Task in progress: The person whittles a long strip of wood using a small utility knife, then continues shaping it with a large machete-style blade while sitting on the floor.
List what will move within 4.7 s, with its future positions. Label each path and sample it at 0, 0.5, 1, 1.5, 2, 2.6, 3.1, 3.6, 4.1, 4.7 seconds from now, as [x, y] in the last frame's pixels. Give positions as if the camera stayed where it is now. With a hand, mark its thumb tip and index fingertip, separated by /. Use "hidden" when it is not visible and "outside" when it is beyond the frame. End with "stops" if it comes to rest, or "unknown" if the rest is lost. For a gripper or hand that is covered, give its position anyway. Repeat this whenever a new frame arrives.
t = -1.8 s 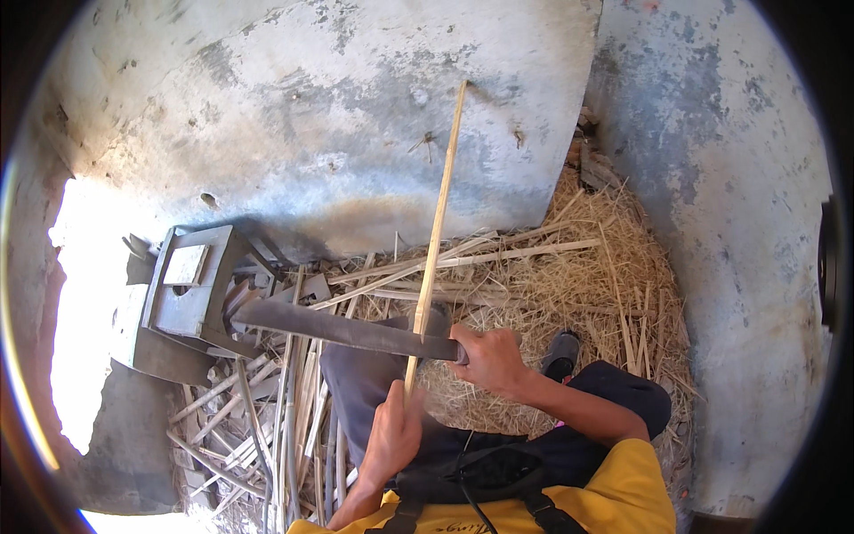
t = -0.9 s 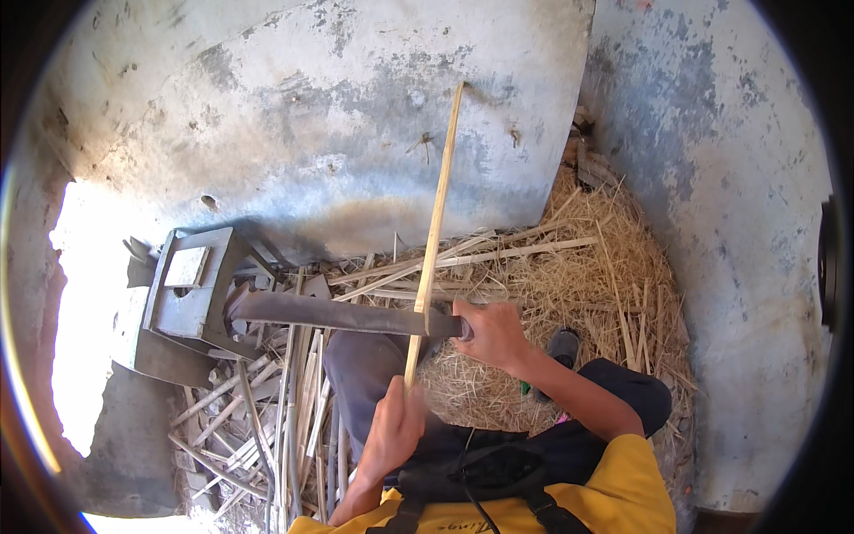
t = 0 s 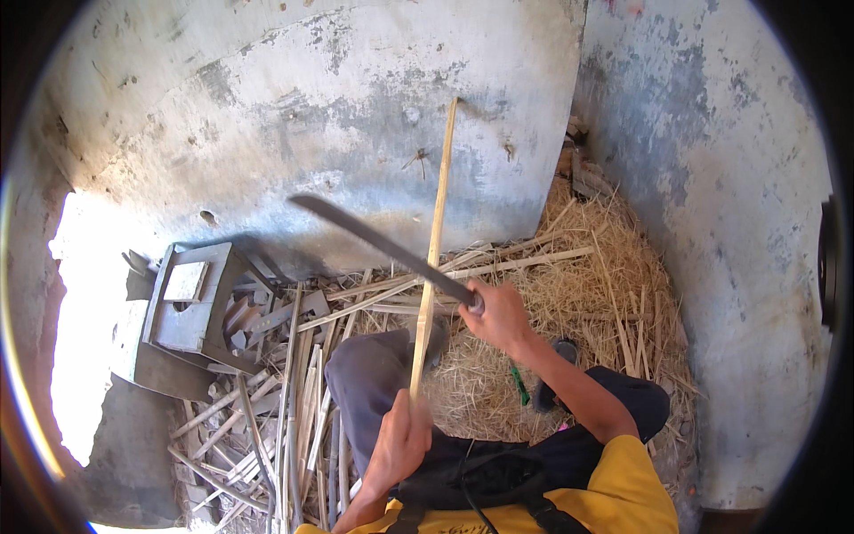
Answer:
long dark machete: [399, 254] [358, 353] [357, 336] [357, 351] [383, 308] [363, 362] [364, 375] [407, 237] [385, 278] [371, 357]
left hand: [426, 428]/[423, 406] [407, 401]/[417, 409] [403, 397]/[413, 410] [406, 398]/[417, 412] [420, 409]/[419, 415] [408, 397]/[416, 418] [407, 398]/[415, 417] [414, 395]/[426, 418] [420, 413]/[410, 404] [417, 411]/[407, 408]
right hand: [459, 313]/[467, 299] [443, 358]/[446, 343] [438, 364]/[442, 344] [438, 359]/[443, 341] [456, 333]/[459, 317] [446, 361]/[450, 342] [446, 368]/[446, 347] [462, 307]/[468, 291] [468, 322]/[469, 303] [453, 352]/[453, 335]

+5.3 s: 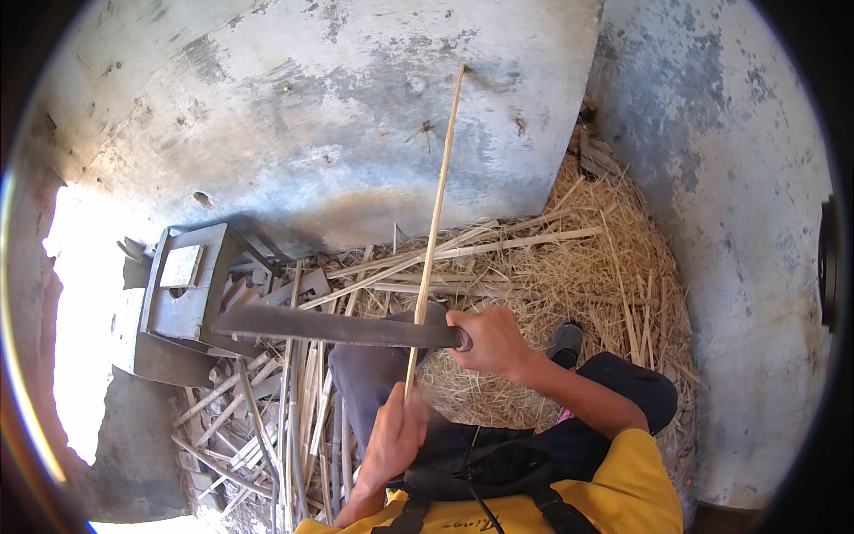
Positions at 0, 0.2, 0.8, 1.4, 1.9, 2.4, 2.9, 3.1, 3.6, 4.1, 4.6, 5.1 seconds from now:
long dark machete: [364, 331] [361, 349] [363, 322] [376, 276] [408, 202] [387, 284] [351, 333] [350, 344] [350, 316] [351, 328] [382, 217] [394, 186]
left hand: [423, 417]/[416, 396] [422, 422]/[413, 394] [420, 412]/[416, 396] [421, 415]/[413, 391] [425, 404]/[414, 394] [423, 402]/[410, 398] [406, 391]/[413, 407] [408, 391]/[416, 408] [408, 389]/[415, 408] [411, 392]/[419, 410] [409, 388]/[414, 408] [403, 387]/[408, 408]
right hand: [449, 344]/[453, 328] [449, 353]/[449, 335] [448, 343]/[449, 322] [450, 315]/[456, 298] [466, 273]/[471, 262] [456, 323]/[462, 305] [436, 347]/[442, 332] [440, 350]/[444, 332] [439, 344]/[441, 328] [445, 315]/[447, 302] [452, 272]/[453, 255] [461, 232]/[461, 222]

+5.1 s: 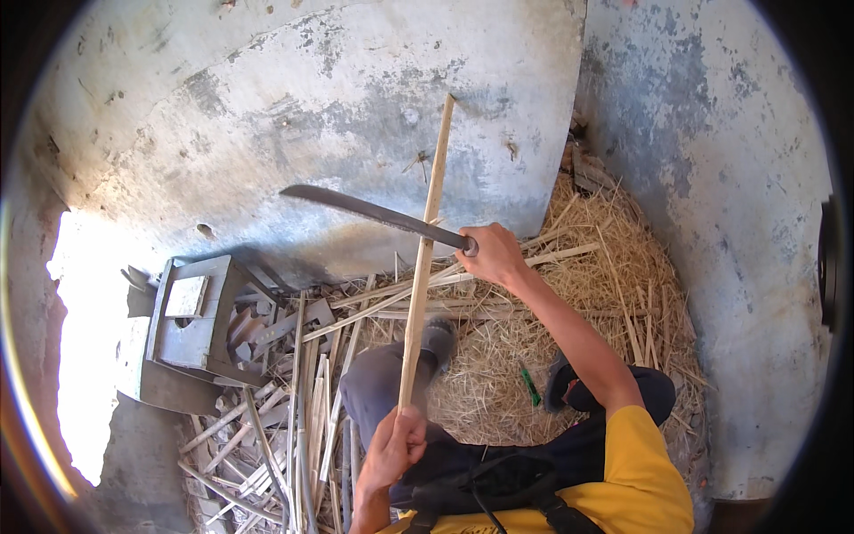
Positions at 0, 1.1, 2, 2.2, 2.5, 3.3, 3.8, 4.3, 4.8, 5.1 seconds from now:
long dark machete: [391, 218] [406, 167] [512, 175] [506, 168] [413, 173] [352, 220] [361, 193] [372, 154] [346, 180] [352, 173]
long pale wood strip: [424, 258] [418, 257] [481, 250] [467, 254] [409, 267] [373, 246] [378, 239] [382, 237] [371, 244] [373, 241]
left hand: [409, 410]/[415, 430] [400, 408]/[406, 428] [380, 406]/[365, 386] [420, 391]/[420, 390] [402, 363]/[400, 374] [372, 301]/[362, 305] [370, 314]/[362, 303] [370, 319]/[357, 295] [366, 304]/[357, 301] [369, 304]/[361, 298]
right hand: [458, 259]/[457, 249] [459, 211]/[463, 209] [460, 297]/[453, 302] [460, 303]/[455, 313] [483, 262]/[496, 268] [426, 224]/[427, 217] [431, 203]/[428, 196] [435, 185]/[433, 180] [412, 213]/[411, 210] [416, 203]/[416, 196]

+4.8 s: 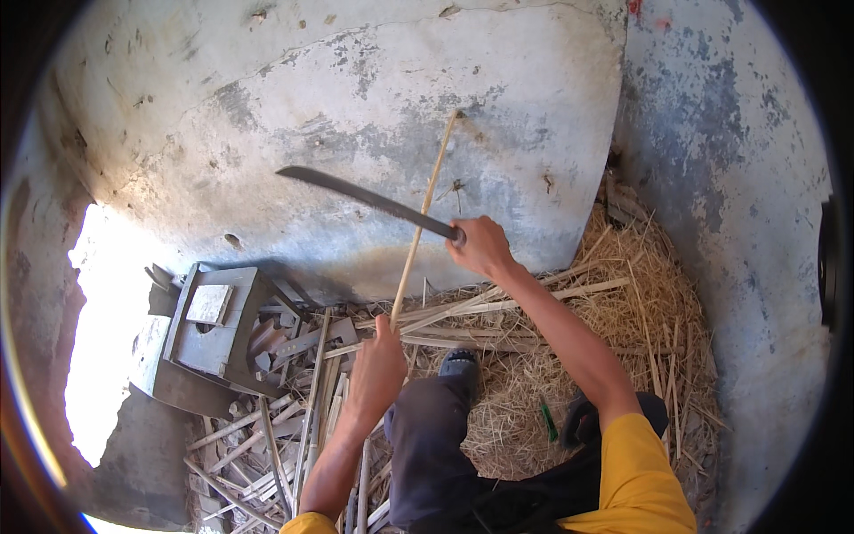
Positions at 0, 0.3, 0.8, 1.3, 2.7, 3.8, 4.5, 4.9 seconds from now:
long dark machete: [384, 204] [390, 197] [386, 207] [373, 278] [449, 307] [491, 248] [468, 265] [454, 286]
long pale wood strip: [406, 275] [408, 272] [408, 274] [413, 300] [490, 313] [497, 326] [497, 325] [491, 332]
left hand: [396, 335]/[387, 331] [399, 336]/[391, 329] [401, 333]/[392, 334] [401, 374]/[398, 378] [447, 425]/[440, 431] [456, 428]/[444, 428] [461, 430]/[456, 438] [459, 435]/[458, 447]
right hand: [450, 243]/[449, 240] [455, 234]/[455, 225] [455, 237]/[453, 233] [467, 276]/[465, 268] [550, 315]/[545, 303] [556, 311]/[560, 300] [543, 308]/[547, 302] [535, 323]/[534, 306]

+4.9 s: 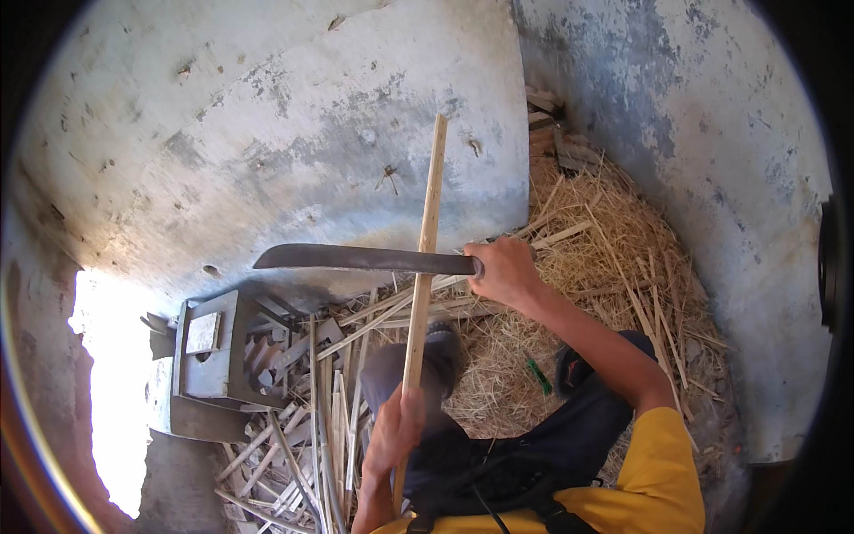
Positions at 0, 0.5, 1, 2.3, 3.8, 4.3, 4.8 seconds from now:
long dark machete: [387, 260] [407, 216] [379, 315] [483, 152] [364, 338] [358, 345] [362, 368]
long pale wood strip: [422, 291] [431, 303] [421, 300] [457, 303] [397, 238] stops
left hand: [412, 391]/[421, 405] [414, 397]/[425, 418] [407, 393]/[418, 411] [424, 394]/[447, 408] [407, 368]/[423, 389] stops
right hand: [471, 277]/[466, 261] [484, 255]/[481, 244] [466, 292]/[465, 285] [476, 236]/[477, 246] [459, 326]/[451, 310] stops

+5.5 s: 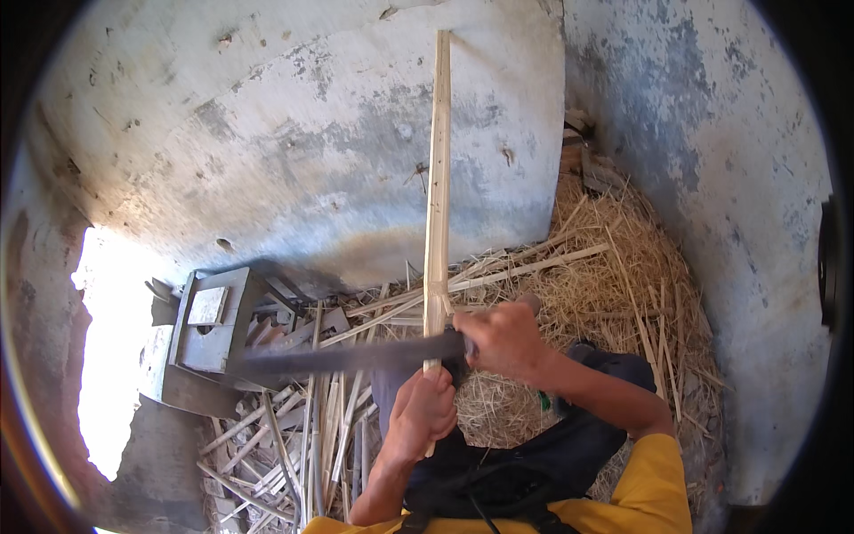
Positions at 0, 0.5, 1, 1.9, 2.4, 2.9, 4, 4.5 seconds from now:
long dark machete: [374, 355] [382, 334] [381, 350] [399, 283] [386, 325] [388, 347] [387, 325] [390, 292]
left hand: [429, 364]/[439, 387] [432, 367]/[443, 390] [431, 364]/[441, 387] [435, 365]/[448, 383] [432, 369]/[438, 379] [434, 369]/[442, 376] [443, 373]/[443, 377] [443, 375]/[442, 377]
right hand: [470, 327]/[467, 310] [479, 326]/[477, 312] [480, 334]/[474, 312] [491, 303]/[486, 290] [472, 334]/[469, 312] [482, 321]/[478, 307] [484, 309]/[477, 298] [485, 291]/[479, 280]

